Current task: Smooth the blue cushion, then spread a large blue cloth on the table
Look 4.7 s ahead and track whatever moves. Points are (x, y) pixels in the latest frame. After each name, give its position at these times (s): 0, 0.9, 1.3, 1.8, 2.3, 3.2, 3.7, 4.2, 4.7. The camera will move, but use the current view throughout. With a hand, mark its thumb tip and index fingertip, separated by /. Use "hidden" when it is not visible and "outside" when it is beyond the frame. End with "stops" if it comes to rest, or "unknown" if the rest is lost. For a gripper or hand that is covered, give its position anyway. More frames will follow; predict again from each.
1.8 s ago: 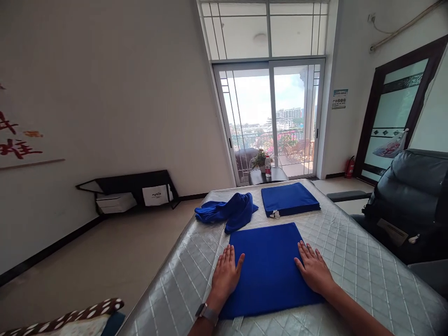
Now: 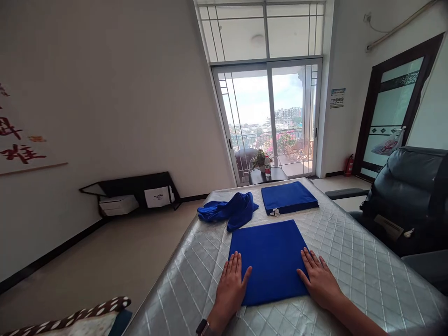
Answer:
left hand: (252, 271)/(242, 255) (255, 282)/(246, 263) (252, 285)/(240, 266) (253, 287)/(240, 266) (267, 278)/(255, 259) (305, 249)/(299, 237) (262, 251)/(253, 241) (246, 252)/(235, 243) (245, 252)/(235, 243)
right hand: (297, 271)/(301, 253) (298, 271)/(301, 253) (297, 271)/(301, 253) (291, 254)/(296, 239) (293, 252)/(297, 239) (300, 257)/(294, 241) (293, 253)/(297, 239) (292, 253)/(296, 238) (289, 240)/(292, 228)

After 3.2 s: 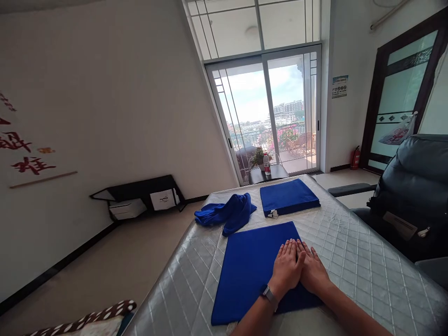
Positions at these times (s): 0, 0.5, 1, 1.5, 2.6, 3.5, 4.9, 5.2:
left hand: (302, 256)/(297, 242) (256, 260)/(247, 247) (240, 260)/(230, 249) (239, 260)/(230, 249) (286, 247)/(281, 233) (246, 240)/(240, 232) (242, 240)/(235, 233) (268, 241)/(263, 230)
right hand: (298, 264)/(292, 246) (290, 261)/(295, 244) (289, 261)/(294, 243) (285, 246)/(290, 231) (286, 237)/(288, 225) unknown

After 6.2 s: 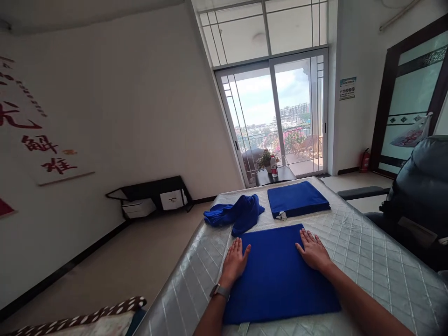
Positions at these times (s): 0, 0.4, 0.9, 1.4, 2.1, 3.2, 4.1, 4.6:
left hand: (249, 248)/(240, 240) (249, 248)/(239, 240) (249, 248)/(240, 240) (276, 252)/(270, 238) (291, 252)/(284, 239) (248, 263)/(239, 251) (305, 271)/(299, 252) (281, 272)/(273, 254)

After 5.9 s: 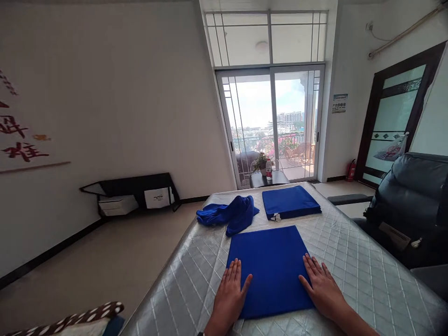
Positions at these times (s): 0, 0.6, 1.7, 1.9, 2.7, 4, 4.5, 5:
left hand: (250, 279)/(240, 262) (311, 286)/(307, 262) (246, 294)/(233, 275) (246, 296)/(233, 276) (317, 293)/(309, 267) (246, 300)/(232, 279) (245, 297)/(233, 278) (281, 276)/(271, 258)
right hand: (299, 277)/(302, 258) (304, 280)/(301, 261) (299, 278)/(302, 258) (300, 282)/(302, 261) (306, 293)/(302, 272) (300, 284)/(303, 262) (293, 260)/(297, 244) unknown

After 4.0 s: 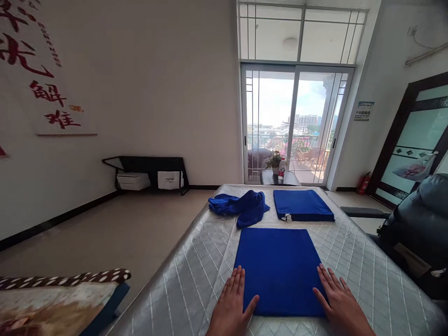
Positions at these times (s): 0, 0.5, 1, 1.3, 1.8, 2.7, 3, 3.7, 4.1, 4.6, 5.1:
left hand: (257, 295)/(243, 271) (255, 291)/(244, 270) (295, 279)/(284, 258) (316, 265)/(309, 249) (263, 256)/(252, 243) (257, 258)/(247, 243) (258, 258)/(246, 244) (313, 253)/(303, 240) (268, 247)/(258, 236) (260, 246)/(248, 236) (260, 246)/(248, 235)
right hand: (313, 290)/(316, 269) (305, 264)/(309, 249) unknown

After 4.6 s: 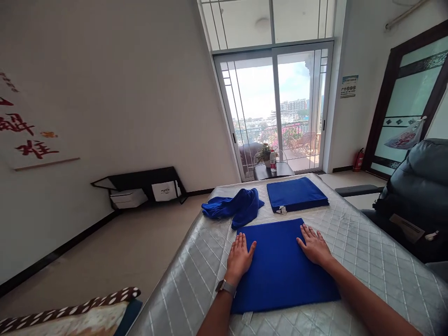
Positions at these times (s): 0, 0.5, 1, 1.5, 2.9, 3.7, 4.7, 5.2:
left hand: (255, 244)/(244, 235) (254, 244)/(243, 235) (256, 244)/(244, 235) (281, 233)/(270, 226) (252, 233)/(242, 227) (252, 233)/(242, 227) (295, 237)/(288, 226) (253, 241)/(243, 233)
right hand: (298, 240)/(301, 227) (294, 230)/(297, 219) (295, 230)/(298, 219) (297, 230)/(299, 219) (295, 230)/(297, 219) (298, 237)/(300, 225) (299, 236)/(302, 225) unknown

